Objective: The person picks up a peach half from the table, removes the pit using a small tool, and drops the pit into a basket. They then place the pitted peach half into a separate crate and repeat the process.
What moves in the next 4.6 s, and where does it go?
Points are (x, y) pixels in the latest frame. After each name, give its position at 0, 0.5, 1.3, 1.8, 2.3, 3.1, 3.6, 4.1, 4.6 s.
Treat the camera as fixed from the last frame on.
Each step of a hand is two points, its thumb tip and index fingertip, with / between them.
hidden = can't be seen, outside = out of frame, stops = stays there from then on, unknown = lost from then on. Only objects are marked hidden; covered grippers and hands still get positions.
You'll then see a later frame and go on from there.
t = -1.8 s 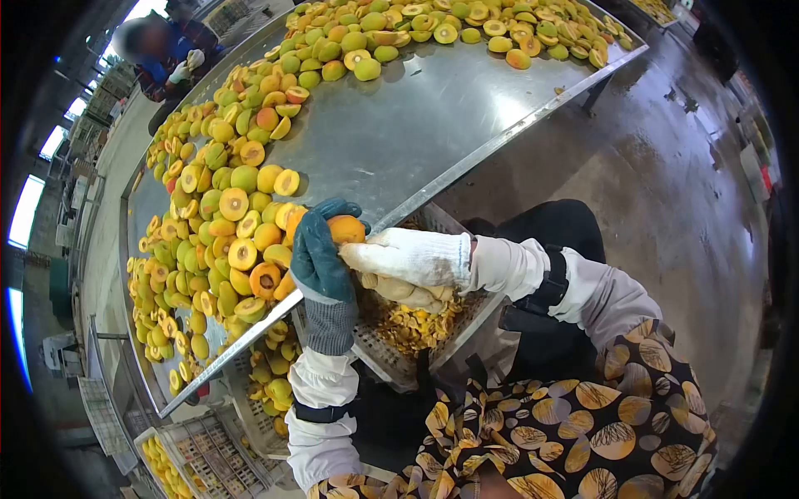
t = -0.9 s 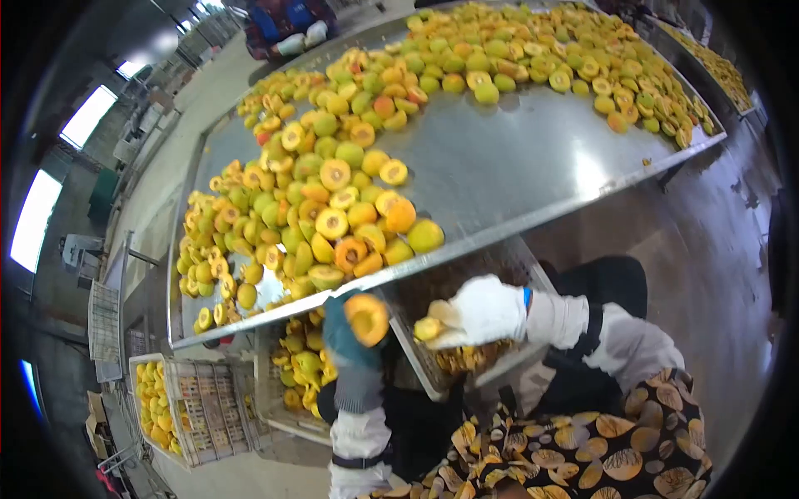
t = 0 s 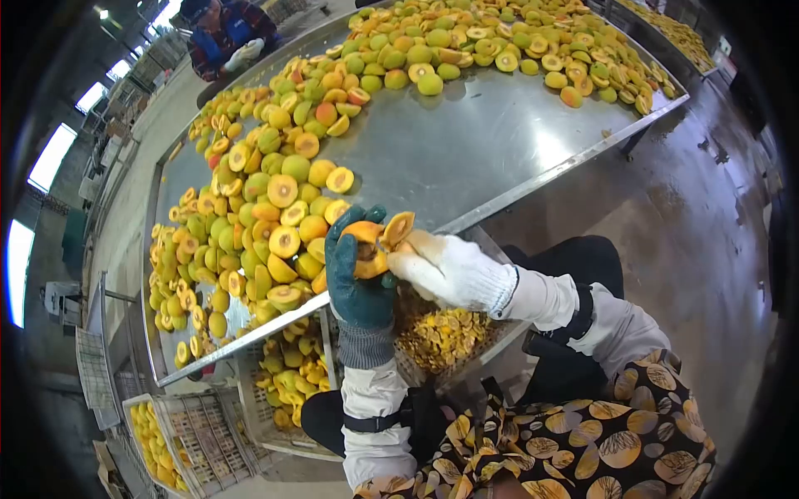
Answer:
small pitting tool: (399, 247) (408, 259) (411, 260) (424, 291) (440, 319) (397, 267) (410, 264) (418, 261) (418, 260)
orange peach half with dark center: (365, 249) (382, 259) (388, 246) (405, 259) hidden hidden hidden hidden hidden
yellow peach half: hidden hidden hidden hidden (230, 285) (365, 256) (391, 262) (404, 260) (406, 251)
left hand: (347, 241)/(356, 212) (339, 249)/(368, 229) (361, 241)/(392, 230) (372, 243)/(418, 245) (253, 283)/(236, 281) (332, 241)/(358, 219) (337, 248)/(384, 229) (366, 241)/(395, 226) (387, 249)/(399, 232)
right hand: (396, 260)/(403, 261) (401, 272)/(413, 279) (396, 267)/(428, 306) (412, 271)/(432, 309) (444, 334)/(456, 321) (396, 291)/(413, 276) (405, 279)/(426, 276) (414, 274)/(426, 279) (420, 261)/(441, 303)

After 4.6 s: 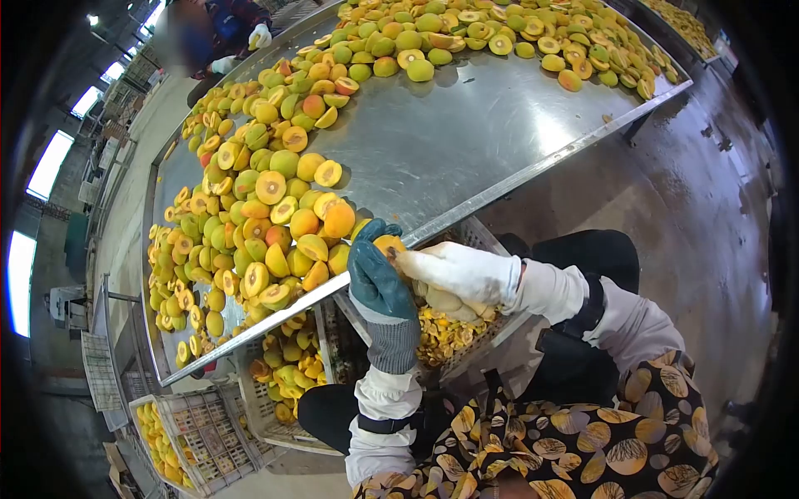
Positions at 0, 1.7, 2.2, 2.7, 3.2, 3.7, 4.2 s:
bunch of peach halves: (399, 46) (399, 46) (399, 46) (399, 46) (306, 104) (310, 209) (317, 221)

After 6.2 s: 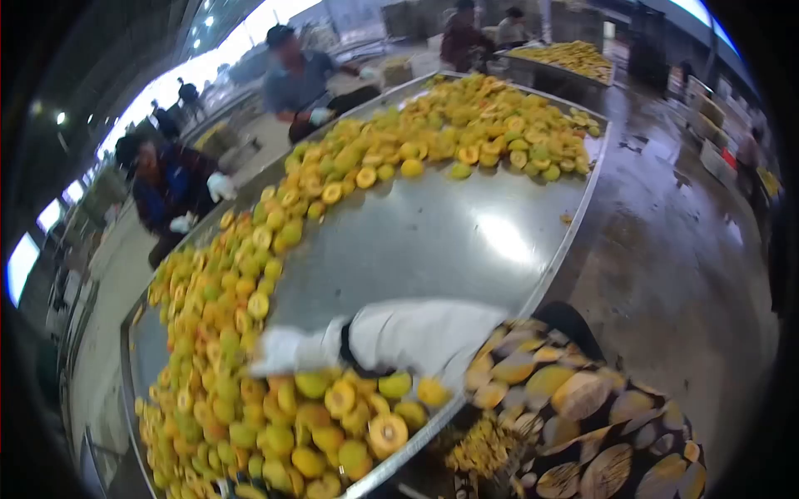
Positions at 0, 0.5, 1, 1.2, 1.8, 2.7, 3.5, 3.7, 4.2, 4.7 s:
small pitting tool: hidden (347, 383) (387, 498) (405, 486) (432, 466) (443, 465) (444, 442) (438, 425) (442, 459) (444, 454)
yellow peach half: hidden outside outside (384, 492) (413, 473) (427, 477) (411, 469) (447, 459) (418, 461) (442, 462)
left hand: (254, 475)/(227, 478) outside/(257, 496) outside/(339, 483) (365, 497)/(357, 469) (415, 464)/(390, 457) (417, 483)/(394, 459) (427, 458)/(398, 452) (451, 452)/(419, 444) (383, 474)/(380, 455) (417, 481)/(421, 442)
right hand: (260, 374)/(260, 360) (334, 411)/(342, 390) outside/(403, 488) outside/(420, 474) (440, 481)/(448, 460) (454, 480)/(450, 461) (454, 468)/(441, 443) (439, 453)/(446, 437) (450, 472)/(455, 459) (449, 463)/(458, 460)

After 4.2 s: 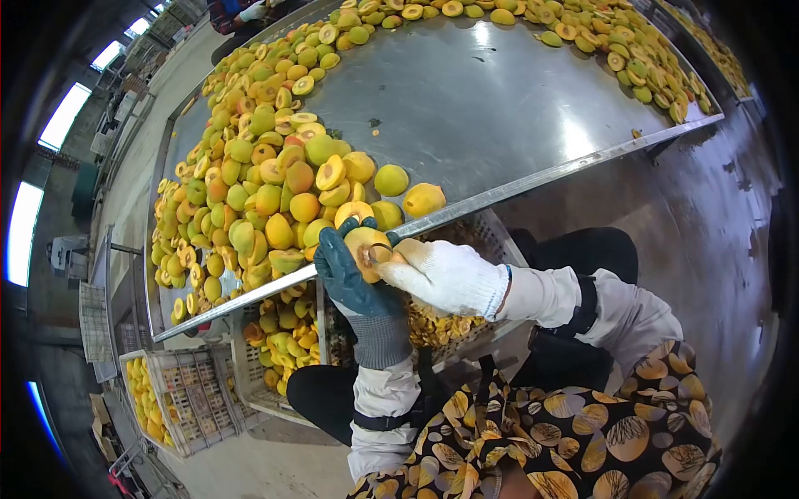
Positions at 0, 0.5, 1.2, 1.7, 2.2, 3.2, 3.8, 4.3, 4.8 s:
small pitting tool: (388, 256) (393, 251) (411, 276) (418, 277) (421, 269) (394, 286) (389, 261) (386, 272) (398, 270)
yellow peach half: (368, 252) (379, 245) (384, 251) (391, 243) (392, 237) hidden hidden hidden hidden
yellow-orange peach half: hidden hidden hidden hidden hidden (220, 230) (362, 272) (372, 265) (386, 259)
left hand: (326, 246)/(337, 229) (338, 243)/(372, 216) (351, 245)/(382, 225) (361, 236)/(385, 219) (357, 228)/(398, 213) (225, 216)/(213, 216) (321, 259)/(347, 235) (336, 261)/(362, 238) (350, 253)/(375, 234)
right hand: (384, 269)/(404, 270) (389, 259)/(406, 272) (394, 257)/(412, 297) (395, 254)/(420, 294) (401, 242)/(411, 282) (396, 299)/(416, 297) (383, 281)/(396, 274) (382, 273)/(412, 318) (392, 279)/(428, 311)

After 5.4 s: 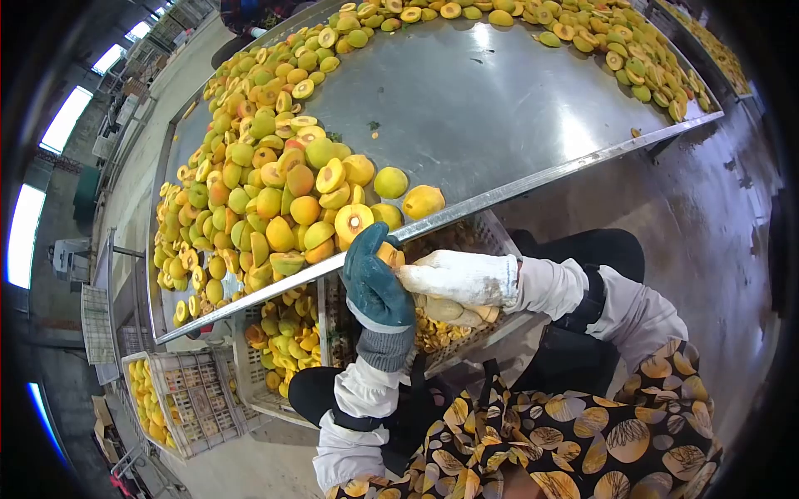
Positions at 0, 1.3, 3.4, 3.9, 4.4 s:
small pitting tool: (411, 281) hidden hidden (401, 310) (405, 292)
yellow-orange peach half: (390, 257) (411, 254) hidden hidden hidden
yellow-green peach half: hidden hidden hidden (358, 294) (382, 283)
left hand: (381, 262)/(378, 237) (400, 252)/(403, 234) unknown
right hand: (402, 276)/(423, 309) (416, 271)/(450, 309) unknown

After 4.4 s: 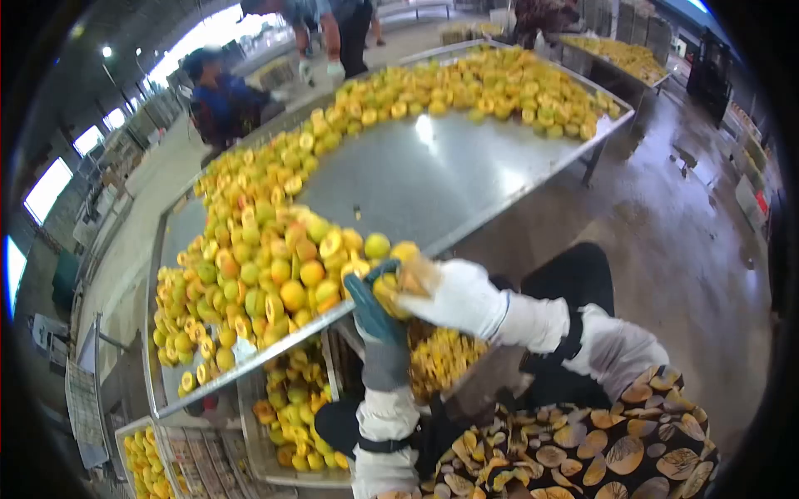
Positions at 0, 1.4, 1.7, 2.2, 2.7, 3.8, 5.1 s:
small pitting tool: (411, 277) (403, 305) (412, 305) hidden hidden hidden (396, 296)
left hand: (345, 278)/(388, 265) (363, 294)/(392, 277) (382, 289)/(402, 280) (582, 263)/(589, 260) (640, 273)/(643, 270) (362, 345)/(344, 337) (371, 277)/(394, 281)
right hand: (400, 300)/(417, 285) (399, 308)/(420, 334) (408, 311)/(429, 339) (466, 308)/(481, 336) (547, 273)/(551, 308) (359, 339)/(377, 367) (397, 301)/(419, 314)

